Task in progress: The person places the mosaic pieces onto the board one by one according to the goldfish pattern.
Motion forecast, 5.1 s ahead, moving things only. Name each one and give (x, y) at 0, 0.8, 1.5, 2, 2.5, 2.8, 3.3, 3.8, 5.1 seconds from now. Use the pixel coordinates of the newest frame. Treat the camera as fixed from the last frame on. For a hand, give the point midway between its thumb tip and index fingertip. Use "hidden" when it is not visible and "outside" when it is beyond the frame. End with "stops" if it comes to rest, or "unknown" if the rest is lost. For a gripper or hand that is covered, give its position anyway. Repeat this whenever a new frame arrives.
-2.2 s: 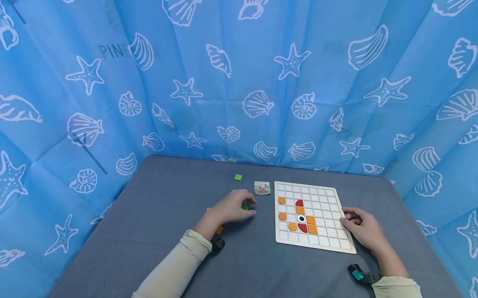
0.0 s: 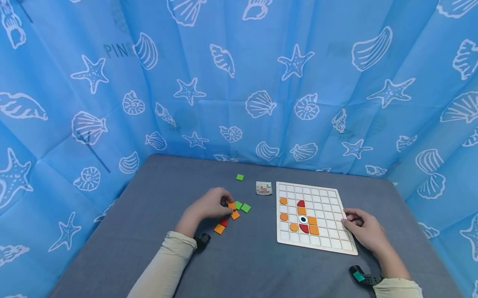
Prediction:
orange square tile: (232, 206) (267, 205) (300, 203) (313, 208) (312, 212) stops
left hand: (238, 208) (274, 207) (306, 205) (318, 210) (318, 212) (317, 213) (314, 214) (314, 214) (294, 206)

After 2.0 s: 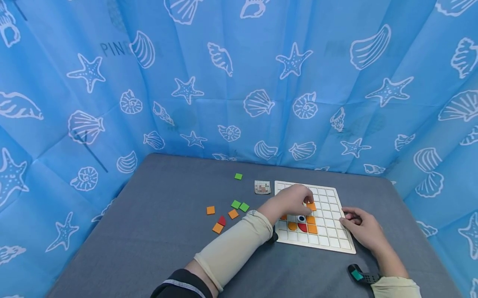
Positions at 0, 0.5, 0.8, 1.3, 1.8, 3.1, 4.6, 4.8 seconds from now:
left hand: (317, 209) (316, 211) (316, 212) (313, 213) (313, 213) (293, 205) (224, 204) (221, 206)

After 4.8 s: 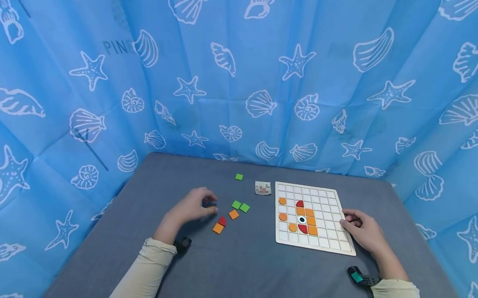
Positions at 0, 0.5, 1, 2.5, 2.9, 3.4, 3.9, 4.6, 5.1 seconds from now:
orange square tile: hidden (211, 210) (211, 210) (250, 210) (289, 210) (315, 212) (320, 213) stops
left hand: (222, 206) (220, 213) (218, 213) (257, 213) (295, 212) (322, 212) (326, 214) stops

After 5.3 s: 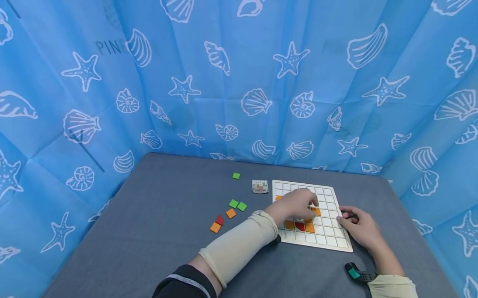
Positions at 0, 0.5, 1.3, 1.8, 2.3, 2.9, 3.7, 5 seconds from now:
orange square tile: (231, 214) (231, 214) (231, 214) (231, 214) (231, 214) (231, 214) (231, 213) (277, 209)
left hand: (321, 211) (295, 200) (251, 203) (242, 209) (239, 211) (238, 217) (237, 215) (283, 211)

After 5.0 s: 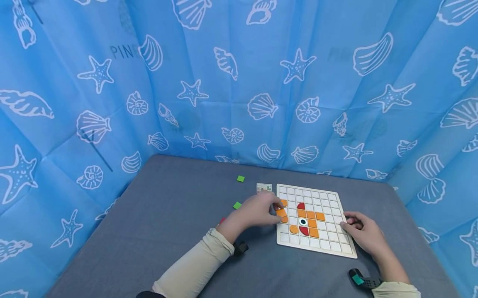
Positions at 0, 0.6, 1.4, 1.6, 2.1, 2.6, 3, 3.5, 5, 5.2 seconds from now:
orange square tile: (281, 213) (313, 218) (323, 225) stops
left hand: (287, 215) (319, 220) (327, 227) (325, 227) (327, 226) (328, 226) (307, 223) (263, 217) (223, 230) (223, 231)

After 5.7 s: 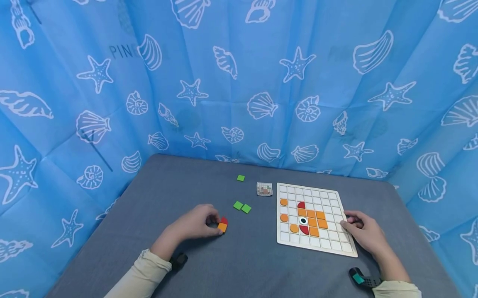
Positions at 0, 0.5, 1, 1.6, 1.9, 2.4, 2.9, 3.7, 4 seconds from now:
orange square tile: (222, 227) (240, 221) (274, 220) (307, 221) (315, 221) (325, 229) (324, 233) stops
left hand: (226, 229) (244, 223) (277, 223) (309, 223) (322, 224) (327, 232) (327, 233) (333, 229) (332, 231)

